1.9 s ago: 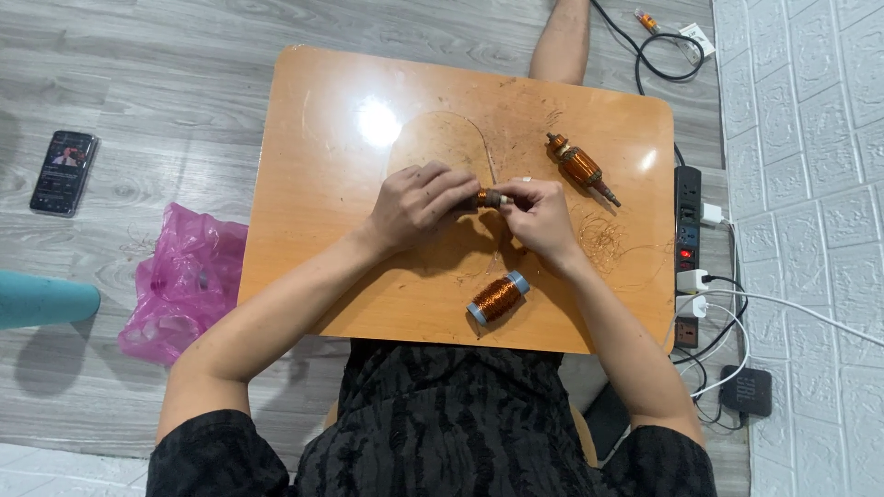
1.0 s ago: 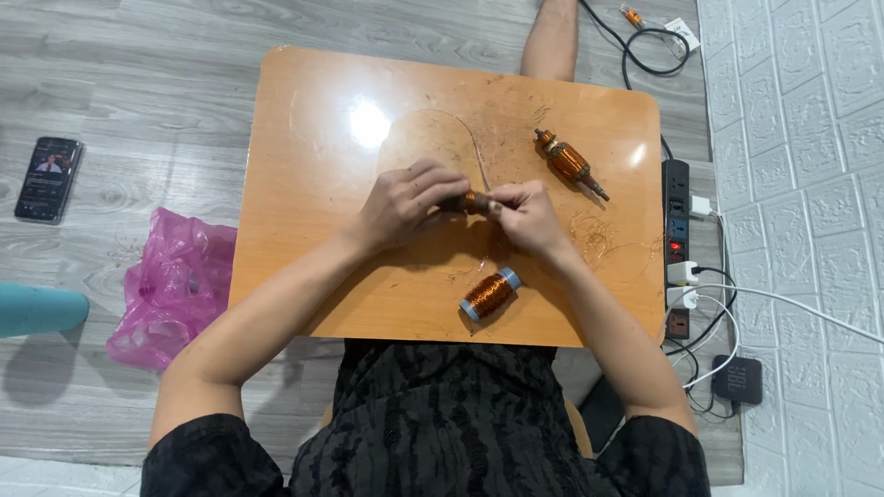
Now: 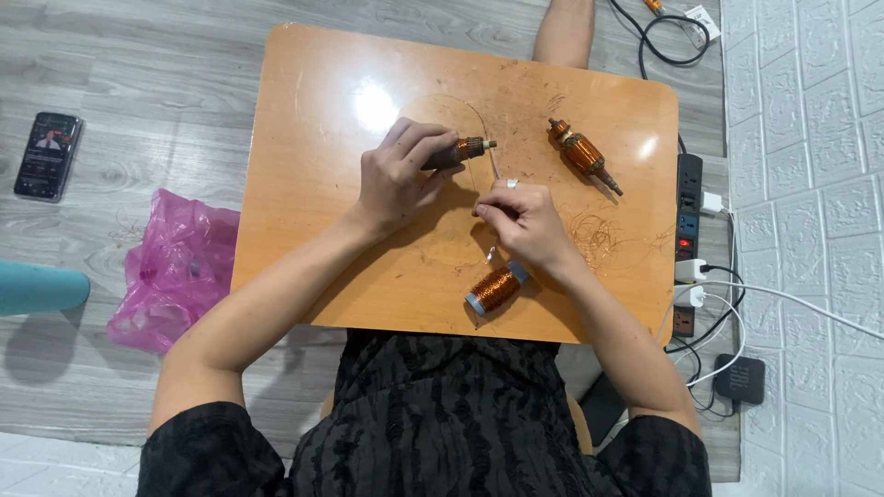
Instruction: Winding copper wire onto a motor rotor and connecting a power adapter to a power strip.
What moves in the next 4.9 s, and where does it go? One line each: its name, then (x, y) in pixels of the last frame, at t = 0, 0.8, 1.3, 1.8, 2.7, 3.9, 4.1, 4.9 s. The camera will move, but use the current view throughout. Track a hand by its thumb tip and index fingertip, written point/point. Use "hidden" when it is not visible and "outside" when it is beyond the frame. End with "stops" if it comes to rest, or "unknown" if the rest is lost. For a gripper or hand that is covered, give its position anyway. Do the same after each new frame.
dark motor rotor with partial copper winding: (447, 153) (467, 179) (462, 177) (478, 200) (468, 191) (480, 203) (474, 188) (475, 199)
left hand: (457, 161)/(454, 138) (469, 173)/(475, 167) (468, 180)/(472, 160) (478, 200)/(484, 196) (469, 193)/(476, 173) (477, 199)/(487, 194) (479, 186)/(483, 180) (478, 193)/(484, 179)
right hand: (480, 208)/(471, 215) (489, 195)/(483, 198) (496, 189)/(484, 193) (497, 186)/(496, 193) (492, 186)/(483, 185) (501, 171)/(497, 175) stops

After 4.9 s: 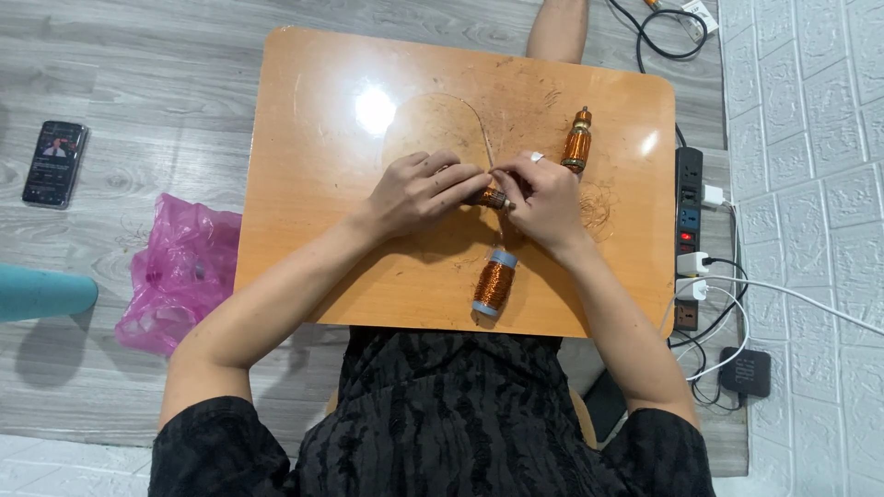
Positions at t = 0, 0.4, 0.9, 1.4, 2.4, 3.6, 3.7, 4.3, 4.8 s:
dark motor rotor with partial copper winding: (474, 195) (463, 176) (437, 155) (407, 141) (396, 142) (413, 152) (418, 158) (422, 150) (432, 144)
fully wound copper motor rotor: (577, 146) (579, 147) (575, 149) (562, 160) stops
loose tangle of thin copper wire: (594, 211) (590, 208) (555, 203) (505, 197) stops
left hand: (477, 189)/(483, 175) (466, 184)/(487, 155) (462, 154)/(460, 147) (410, 121)/(429, 123) (395, 118)/(420, 122) (421, 141)/(441, 137) (428, 144)/(447, 134) (410, 126)/(422, 118) (418, 133)/(420, 113)
right hand: (497, 171)/(493, 174) (495, 173)/(491, 179) (487, 171)/(483, 157) (665, 31)/(651, 35) (468, 186)/(472, 175) (458, 195)/(456, 188) (457, 200)/(460, 188) (455, 209)/(457, 204) (458, 203)/(456, 200)

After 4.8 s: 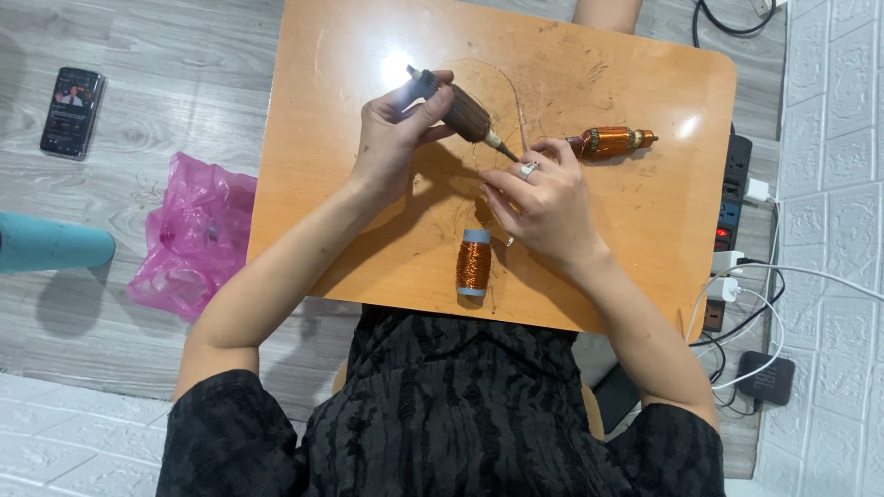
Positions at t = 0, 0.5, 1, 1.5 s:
dark motor rotor with partial copper winding: (461, 113) (463, 125) (479, 152) (496, 163)
left hand: (447, 101)/(451, 79) (467, 128)/(464, 92) (494, 160)/(496, 127) (499, 184)/(507, 147)
right hand: (485, 179)/(483, 176) (478, 195)/(490, 195) (489, 165)/(505, 140) (491, 181)/(508, 141)

